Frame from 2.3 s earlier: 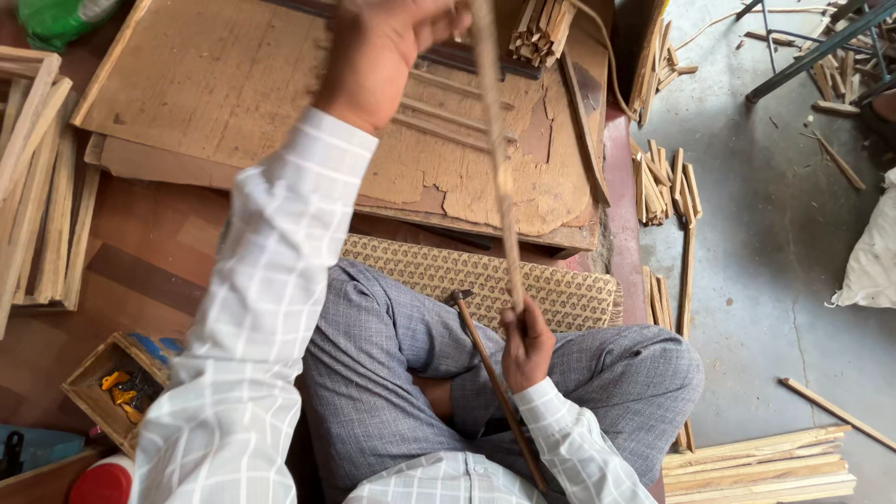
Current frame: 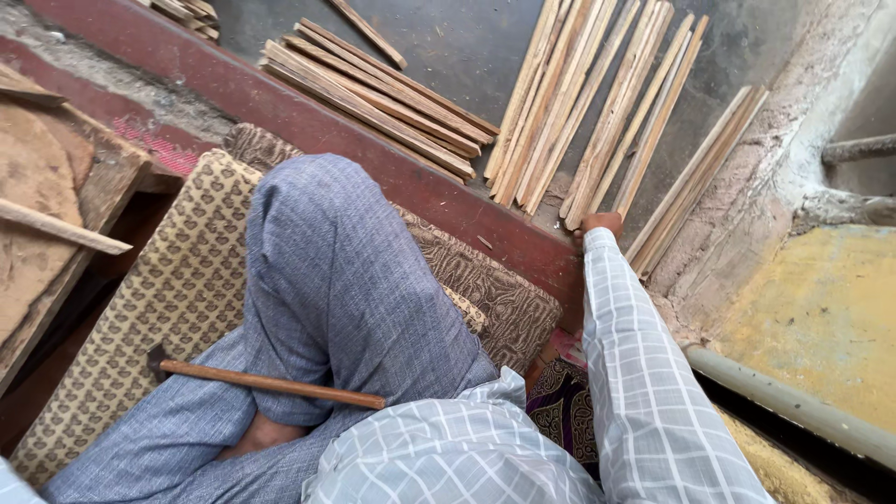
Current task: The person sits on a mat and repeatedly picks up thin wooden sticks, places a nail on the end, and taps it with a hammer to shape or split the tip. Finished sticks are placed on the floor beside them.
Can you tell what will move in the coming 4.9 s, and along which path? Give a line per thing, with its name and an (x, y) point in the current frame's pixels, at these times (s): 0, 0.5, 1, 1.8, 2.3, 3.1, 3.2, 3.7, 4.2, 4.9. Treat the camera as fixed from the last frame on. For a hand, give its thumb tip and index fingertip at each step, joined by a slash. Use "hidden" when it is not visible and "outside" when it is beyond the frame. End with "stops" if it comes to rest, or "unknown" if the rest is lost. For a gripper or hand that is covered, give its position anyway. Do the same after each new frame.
wooden stick with dark streak: hidden (636, 104) (178, 103) outside outside outside outside outside outside hidden
right hand: (591, 210)/(590, 216) (592, 176)/(589, 175) (402, 41)/(395, 32) outside outside outside outside outside (247, 347)/(205, 329) outside

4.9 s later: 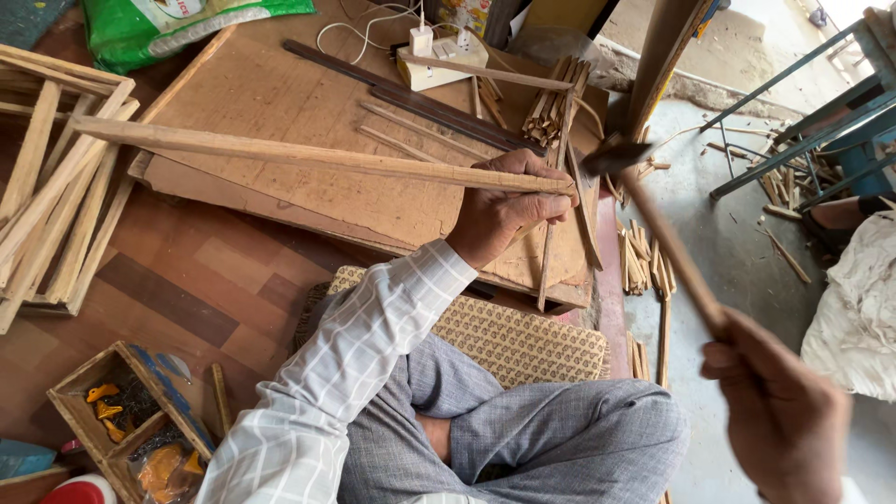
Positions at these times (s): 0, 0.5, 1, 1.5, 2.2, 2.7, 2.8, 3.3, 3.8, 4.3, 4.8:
small hammer with wooden handle: (675, 255) (659, 262) (730, 251) (587, 325) (505, 434) stops
long pale wooden stick: (322, 157) (312, 156) (308, 154) (310, 129) (500, 76) (458, 107) (478, 111) (571, 133) (394, 148) (373, 148) (352, 179)
wooden stick with dark streak: hidden hidden hidden (502, 234) (441, 220) (404, 211) (380, 208) (279, 185) (247, 185) (227, 182) (226, 207)
L-shaped pair of joined wooden sticks: (559, 168) (559, 168) (559, 168) (559, 168) (557, 188) (613, 139) (642, 156) (587, 271) (547, 256) (533, 250) (527, 265)
left hand: (559, 203)/(557, 190) (559, 203)/(556, 192) (554, 201)/(549, 193) (535, 192)/(534, 186) (414, 142)/(427, 125) (376, 127)/(388, 118) (328, 114)/(346, 121) (218, 99)/(206, 101) (172, 105)/(188, 113) (272, 176)/(245, 155) (573, 227)/(579, 211)
right hand: (723, 351)/(731, 316) (726, 355)/(729, 320) (737, 344)/(733, 311) (606, 397)/(596, 378) (537, 304)/(555, 271) (667, 200)/(663, 193) (712, 209)/(708, 205) (700, 276)/(703, 266) (604, 225)/(603, 209) (587, 208)/(592, 188) (571, 244)/(585, 220)

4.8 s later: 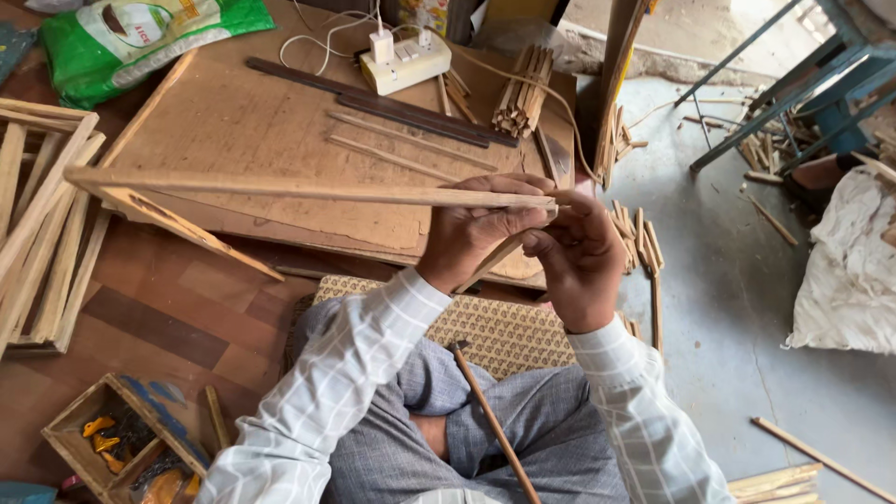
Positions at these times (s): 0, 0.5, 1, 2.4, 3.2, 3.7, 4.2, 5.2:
small hammer with wooden handle: (494, 424) (494, 424) (494, 424) (675, 251) (639, 247) (721, 234) (705, 231) (491, 432)
long pale wooden stick: (311, 189) (326, 166) (321, 170) (320, 160) (311, 152) (309, 150) (303, 151) (233, 163)
wooden stick with dark streak: (185, 230) (200, 197) (201, 202) (190, 203) (181, 197) (184, 199) (181, 197) (337, 248)
L-shaped pair of joined wooden sticks: (497, 256) (500, 262) (504, 260) (493, 252) (488, 246) (491, 244) (488, 246) (611, 240)
right hand: (535, 231)/(547, 205) (516, 246)/(520, 240) (514, 242)/(515, 226) (708, 351)/(718, 316) (737, 340)/(732, 326) (701, 337)/(706, 302) (706, 330)/(710, 298) (487, 374)/(502, 335)

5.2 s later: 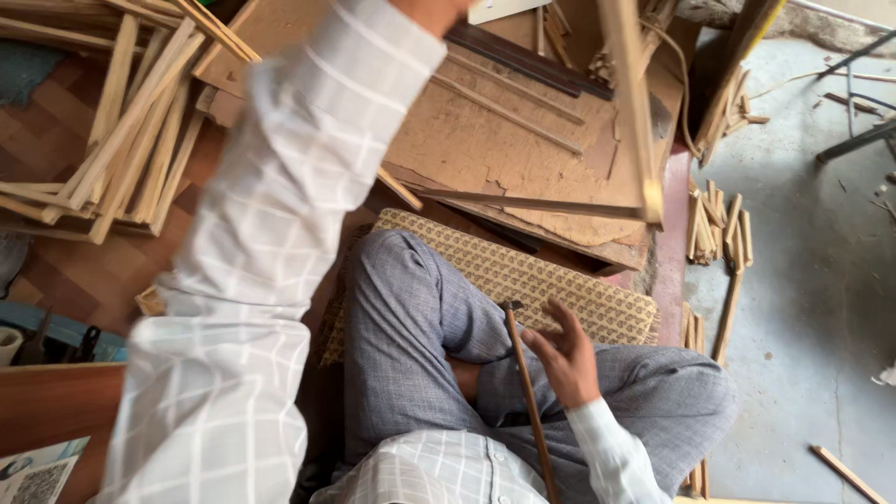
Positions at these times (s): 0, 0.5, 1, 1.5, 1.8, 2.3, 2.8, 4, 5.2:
small hammer with wooden handle: (531, 399) (531, 399) (531, 399) (531, 399) (531, 399) (531, 399) (531, 399) (731, 245) (729, 117)
long pale wooden stick: (314, 72) (291, 76) (349, 151) hidden hidden hidden hidden (363, 202) (347, 194)
wooden stick with dark streak: (402, 178) (438, 199) (611, 204) (544, 180) (527, 170) (523, 173) (523, 176) (531, 171) (520, 169)
L-shaped pair of joined wooden sticks: (734, 214) (802, 220) (766, 111) (408, 48) (335, 30) (334, 39) (335, 44) (337, 43) (324, 48)
right hand: (529, 334)/(552, 299) (588, 286)/(592, 273) (758, 199)/(773, 184) (595, 144)/(618, 106) (549, 153)/(598, 103) (546, 154)/(572, 141) (548, 153)/(571, 147) (681, 329)/(686, 296) (700, 241)/(682, 229)

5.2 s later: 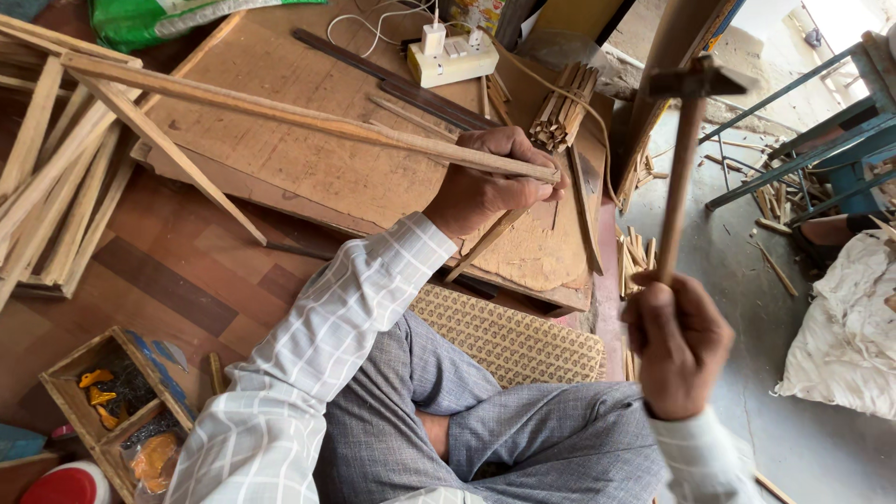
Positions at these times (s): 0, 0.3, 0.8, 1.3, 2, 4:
small hammer with wooden handle: (676, 196) (717, 219) (658, 250) (659, 264) (658, 263) (489, 418)
L-shaped pair of joined wooden sticks: (311, 118) (324, 109) (322, 111) (321, 109) (322, 108) (12, 201)
left hand: (544, 185)/(537, 179) (553, 189)/(552, 181) (552, 191)/(551, 183) (555, 189)/(548, 179) (554, 190)/(549, 177) outside/(22, 92)
right hand: (654, 292)/(637, 282) (734, 316)/(724, 286) (719, 339)/(720, 325) (716, 336)/(706, 310) (690, 338)/(681, 311) unknown

